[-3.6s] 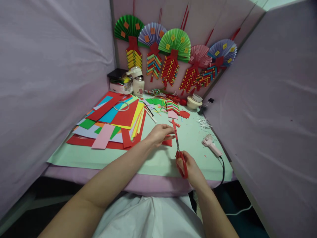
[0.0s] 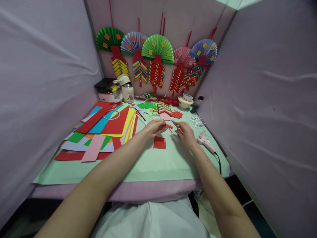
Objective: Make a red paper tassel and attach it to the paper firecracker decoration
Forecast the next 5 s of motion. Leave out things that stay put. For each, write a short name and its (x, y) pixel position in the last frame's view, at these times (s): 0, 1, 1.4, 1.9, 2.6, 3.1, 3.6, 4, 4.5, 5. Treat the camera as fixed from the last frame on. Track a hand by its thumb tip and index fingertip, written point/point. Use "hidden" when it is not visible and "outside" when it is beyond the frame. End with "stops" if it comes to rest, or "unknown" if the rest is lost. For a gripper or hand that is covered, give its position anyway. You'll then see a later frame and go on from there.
thin red paper strip: (169, 128) (169, 130) (170, 134) (171, 133) (171, 135) (171, 133) (172, 136) (172, 137) (171, 136) (167, 147)
left hand: (167, 124)/(166, 123) (166, 128)/(163, 130) (169, 132)/(166, 133) (173, 133)/(173, 133) (170, 134)/(171, 136) (168, 130)/(170, 135) (172, 136)/(171, 138) (173, 137)/(171, 139) (160, 136)/(161, 135) (160, 146)/(161, 148)
right hand: (176, 130)/(174, 124) (174, 131)/(176, 130) (173, 136)/(173, 136) (173, 134)/(172, 134) (172, 135)/(171, 132) (172, 133)/(173, 136) (172, 136)/(174, 138) (173, 137)/(174, 138) (172, 135)/(174, 138) (169, 145)/(169, 148)

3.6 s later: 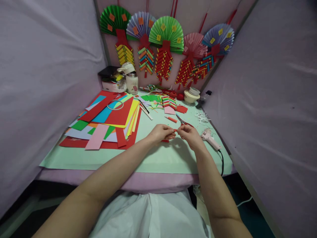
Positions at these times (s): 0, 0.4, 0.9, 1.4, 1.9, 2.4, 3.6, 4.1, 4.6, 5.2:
thin red paper strip: (176, 130) (177, 131) (176, 130) (170, 140) (171, 135) (172, 135) (169, 141) stops
left hand: (177, 130)/(175, 131) (177, 131)/(175, 133) (164, 129)/(165, 128) (164, 140)/(164, 141) (168, 136)/(169, 137) (169, 135)/(169, 137) (165, 139)/(165, 139) unknown
right hand: (177, 130)/(178, 132) (177, 131)/(179, 133) (177, 129)/(178, 132) (172, 139)/(172, 142) (173, 135)/(173, 138) (182, 134)/(180, 137) (170, 139)/(173, 142) (170, 139)/(172, 141) (173, 143)/(170, 142) (172, 143)/(169, 142)

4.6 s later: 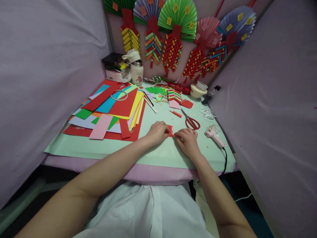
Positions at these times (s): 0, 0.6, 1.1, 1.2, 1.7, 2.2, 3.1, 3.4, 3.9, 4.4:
red-handled scissors: (190, 121) (190, 121) (190, 121) (190, 120) (195, 121) (208, 126) (213, 141) (198, 144) (193, 144) (191, 143)
thin red paper strip: (174, 136) (173, 136) (175, 136) (181, 137) stops
left hand: (170, 134)/(170, 134) (168, 133)/(169, 133) (168, 134)/(171, 136) (167, 135)/(170, 136) (168, 135)/(170, 137) (193, 114)/(193, 114) unknown
right hand: (177, 137)/(175, 136) (176, 137)/(173, 137) (180, 136)/(176, 135) (190, 127)/(188, 125) (193, 121)/(192, 123) (211, 123)/(202, 122) (207, 146)/(204, 137) (199, 148)/(193, 141) (199, 147)/(190, 141) (198, 146)/(190, 140)

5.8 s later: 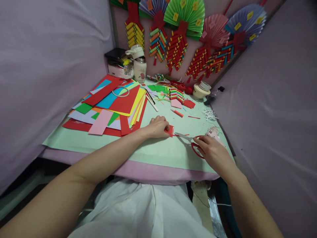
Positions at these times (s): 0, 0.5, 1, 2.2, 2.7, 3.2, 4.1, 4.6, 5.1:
red-handled scissors: (193, 142) (193, 144) (192, 144) (191, 145) (191, 144) (190, 144) (192, 132) (189, 121) (192, 122)
thin red paper strip: (181, 136) (181, 136) (181, 136) (181, 136) (181, 136) (181, 136) (181, 136) (181, 136) (173, 135)
right hand: (200, 146)/(193, 140) (198, 148)/(192, 143) (199, 147)/(192, 141) (198, 148)/(190, 142) (197, 147)/(189, 141) (197, 147)/(189, 142) (197, 136)/(194, 129) (190, 122)/(190, 122) (174, 135)/(173, 136)

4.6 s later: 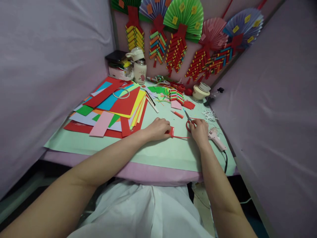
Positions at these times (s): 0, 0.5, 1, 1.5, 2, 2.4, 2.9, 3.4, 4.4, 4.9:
thin red paper strip: (181, 138) (174, 136) (174, 135) (174, 135) (174, 135) (174, 135) hidden hidden hidden hidden
right hand: (190, 123)/(190, 123) (175, 136)/(174, 136) (175, 135)/(175, 136) (176, 136)/(175, 137) (176, 136)/(176, 137) (176, 136)/(176, 137) (176, 136)/(175, 137) (175, 135)/(175, 136) stops

